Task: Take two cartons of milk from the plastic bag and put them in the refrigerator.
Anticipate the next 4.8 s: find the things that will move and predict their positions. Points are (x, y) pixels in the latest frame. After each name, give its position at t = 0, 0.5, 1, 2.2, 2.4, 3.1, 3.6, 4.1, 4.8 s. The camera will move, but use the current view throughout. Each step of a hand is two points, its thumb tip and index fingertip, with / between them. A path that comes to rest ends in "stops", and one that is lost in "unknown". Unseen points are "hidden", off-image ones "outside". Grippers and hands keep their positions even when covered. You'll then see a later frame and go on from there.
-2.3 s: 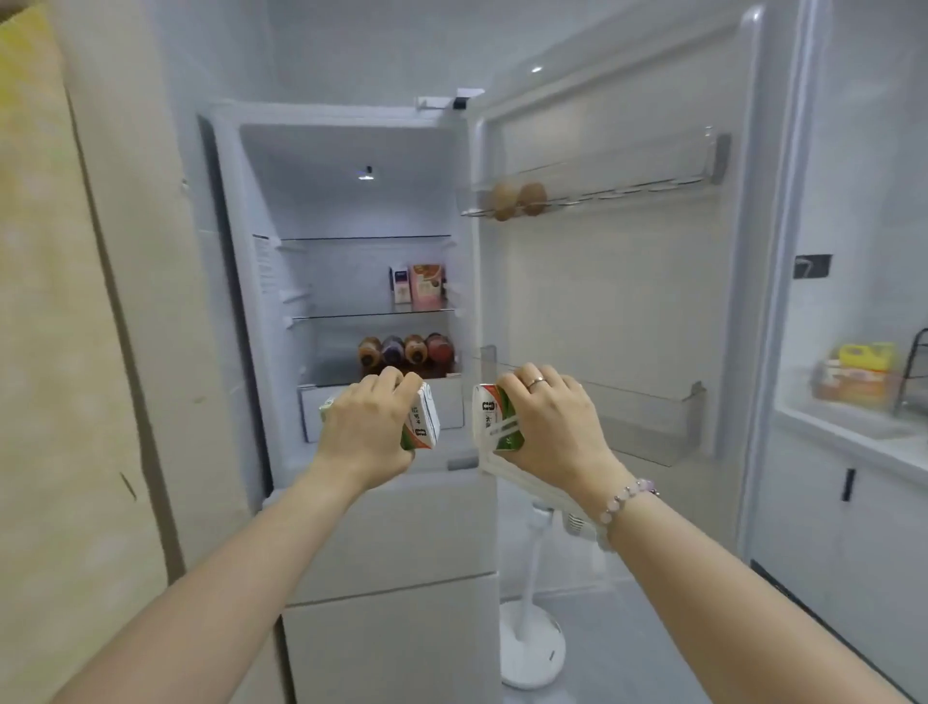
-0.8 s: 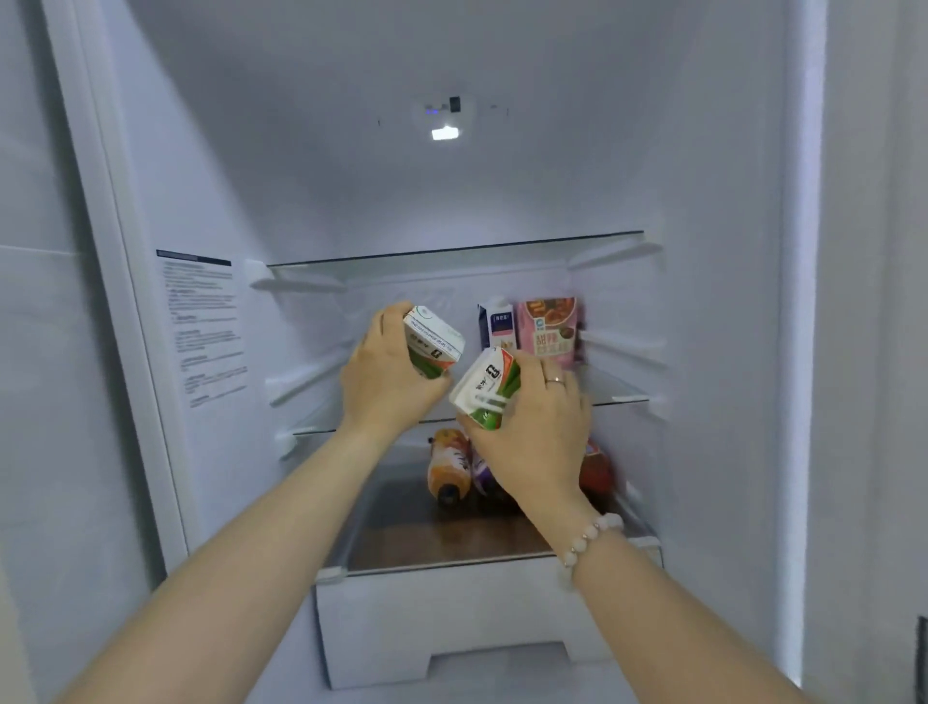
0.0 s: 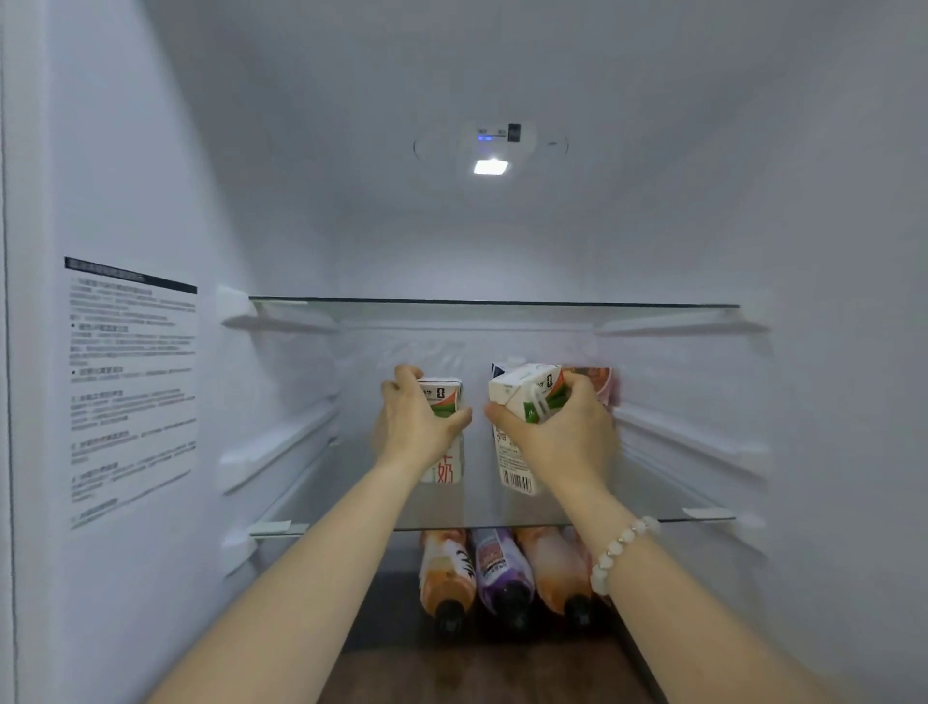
white and green milk carton: (439, 430) (433, 432) (451, 423) (475, 427) (475, 427) hidden hidden hidden hidden
white and green milk carton: (523, 425) (529, 437) (533, 437) (532, 438) (523, 439) (467, 415) (476, 413) (496, 418) (496, 418)
left hand: (471, 406)/(419, 371) (445, 454)/(420, 369) (440, 463)/(441, 383) (532, 425)/(558, 384) (517, 441)/(534, 381) (477, 435)/(464, 378) (485, 425)/(465, 372) (514, 455)/(497, 383) outside
right hand: (485, 403)/(548, 378) (500, 404)/(555, 397) (519, 420)/(609, 374) (510, 451)/(581, 410) (518, 451)/(584, 407) (545, 456)/(597, 401) (543, 456)/(598, 403) (583, 480)/(591, 438) unknown

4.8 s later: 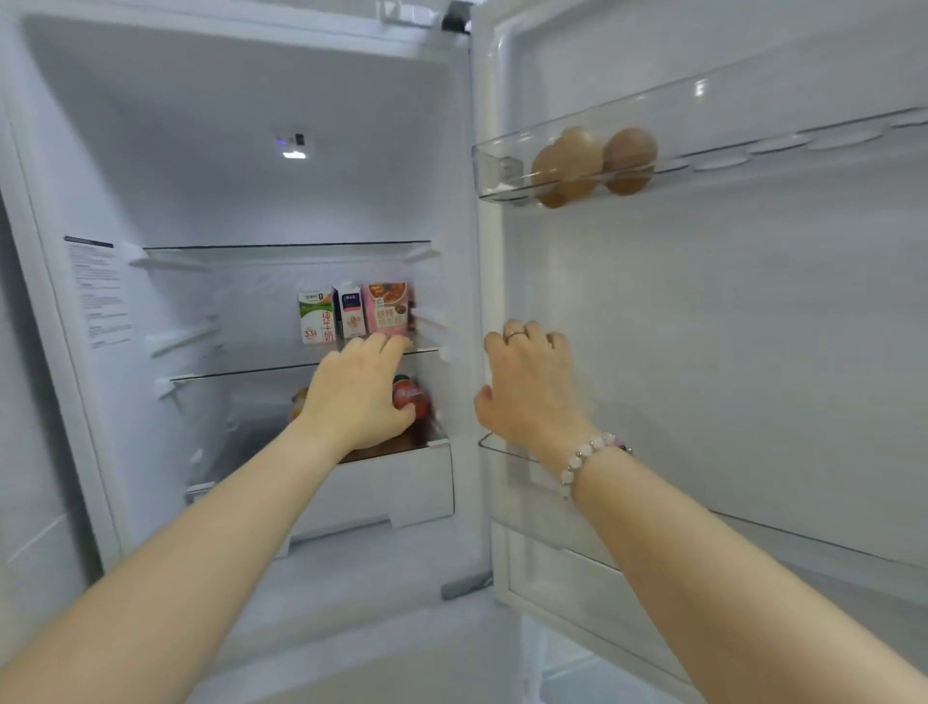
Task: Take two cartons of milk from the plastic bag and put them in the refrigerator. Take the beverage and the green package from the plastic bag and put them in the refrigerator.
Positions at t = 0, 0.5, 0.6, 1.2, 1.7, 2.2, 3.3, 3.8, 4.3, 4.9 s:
left hand: (416, 395)/(408, 337) (772, 429)/(758, 362) (912, 486)/(901, 409) unknown
right hand: (490, 392)/(496, 369) (908, 463)/outside outside unknown

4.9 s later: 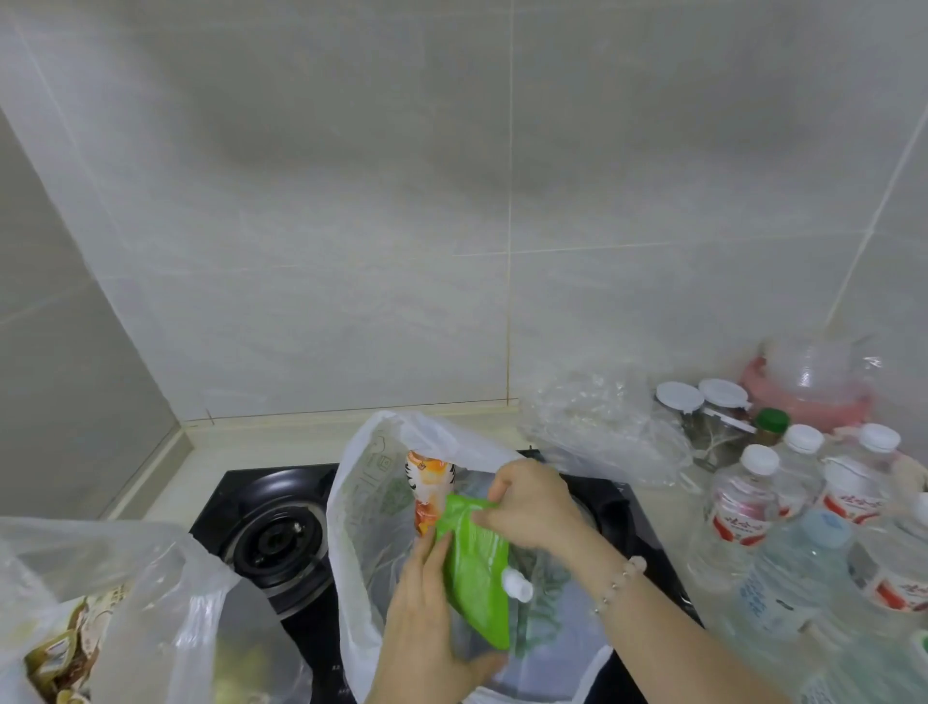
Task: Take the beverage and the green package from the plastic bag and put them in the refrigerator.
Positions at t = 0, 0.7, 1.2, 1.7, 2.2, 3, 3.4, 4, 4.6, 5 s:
green drink pouch: (476, 569) (482, 540) (557, 527) (470, 487) (455, 395) (447, 353) (149, 342) hidden hidden hidden
orange beverage bottle: (428, 489) (428, 489) (436, 497) (439, 505) (443, 514) (309, 388) outside hidden hidden hidden
left hand: (511, 656)/(453, 529) (497, 547)/(501, 529) (449, 481)/(428, 486) (441, 478)/(443, 496) (462, 524)/(436, 470) (347, 358)/(274, 306) outside unknown
right hand: (476, 514)/(492, 513) (485, 585)/(473, 535) (538, 559)/(536, 511) (460, 512)/(458, 485) (432, 412)/(445, 398) (436, 376)/(450, 355) (115, 357)/(155, 351) unknown

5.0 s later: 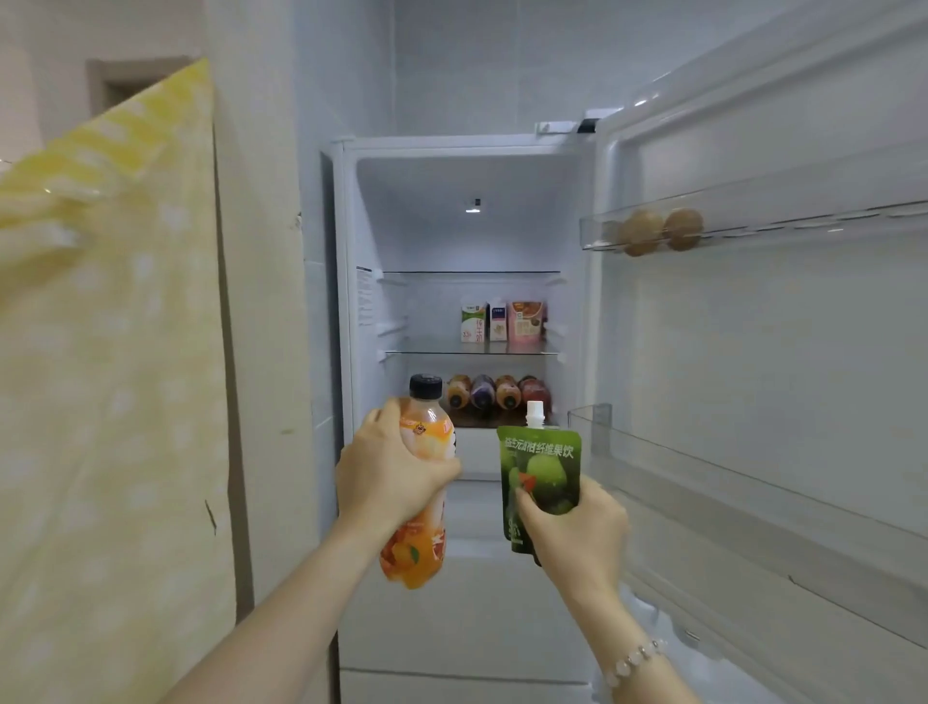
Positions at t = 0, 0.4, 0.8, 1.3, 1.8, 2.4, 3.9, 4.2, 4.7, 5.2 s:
green drink pouch: (539, 485) (506, 427) (498, 414) (481, 419) (474, 405) (450, 355) (434, 319) (443, 322) stops
orange beverage bottle: (419, 486) (431, 431) (439, 422) (424, 446) (426, 451) (426, 434) (426, 414) stops
left hand: (461, 456)/(413, 402) (459, 405)/(424, 372) (457, 406)/(433, 387) (442, 432)/(423, 417) (444, 435)/(425, 419) (447, 422)/(421, 395) (424, 316)/(420, 313) (432, 319)/(433, 318) (435, 318)/(427, 310) (432, 319)/(434, 318)
right hand: (517, 483)/(538, 496) (493, 423)/(503, 433) (485, 410)/(494, 417) (468, 415)/(478, 420) (458, 400)/(468, 399) (438, 356)/(443, 348) (478, 343)/(487, 343) stops

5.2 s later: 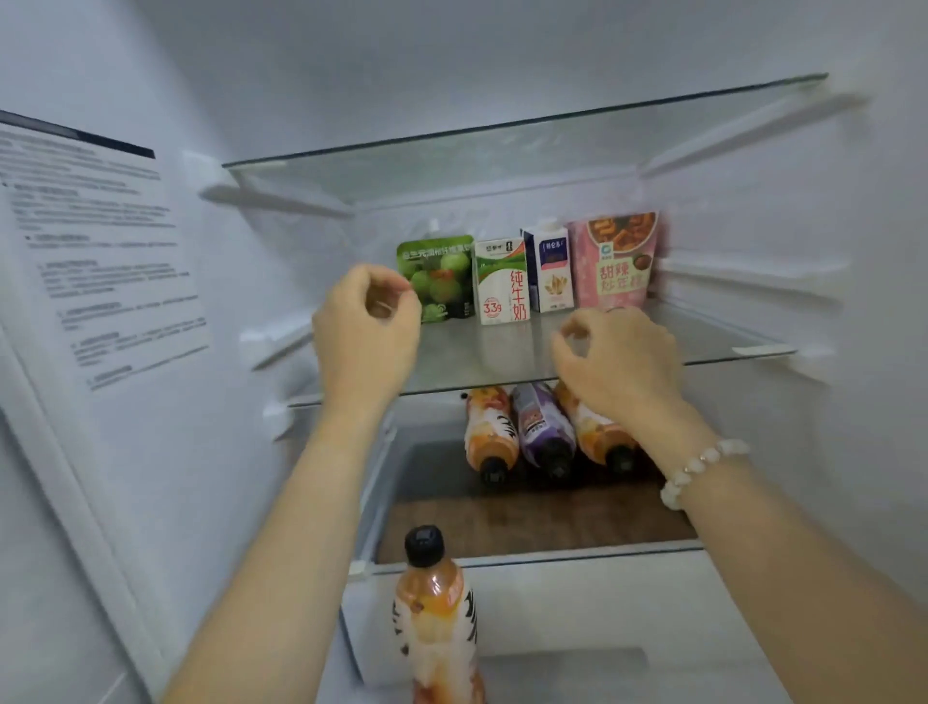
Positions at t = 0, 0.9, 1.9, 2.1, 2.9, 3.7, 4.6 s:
orange beverage bottle: (436, 633) (404, 598) (426, 472) (435, 453) (442, 428) (440, 448) (440, 448)
left hand: (410, 290)/(414, 286) (438, 554)/(406, 520) (432, 528)/(421, 520) (423, 510)/(427, 513) (451, 470)/(426, 448) (434, 584)/(435, 550) unknown
right hand: (553, 326)/(563, 325) (344, 655)/(380, 551) (427, 552)/(412, 464) (432, 540)/(421, 448) (501, 492)/(497, 466) (527, 479)/(526, 453) unknown

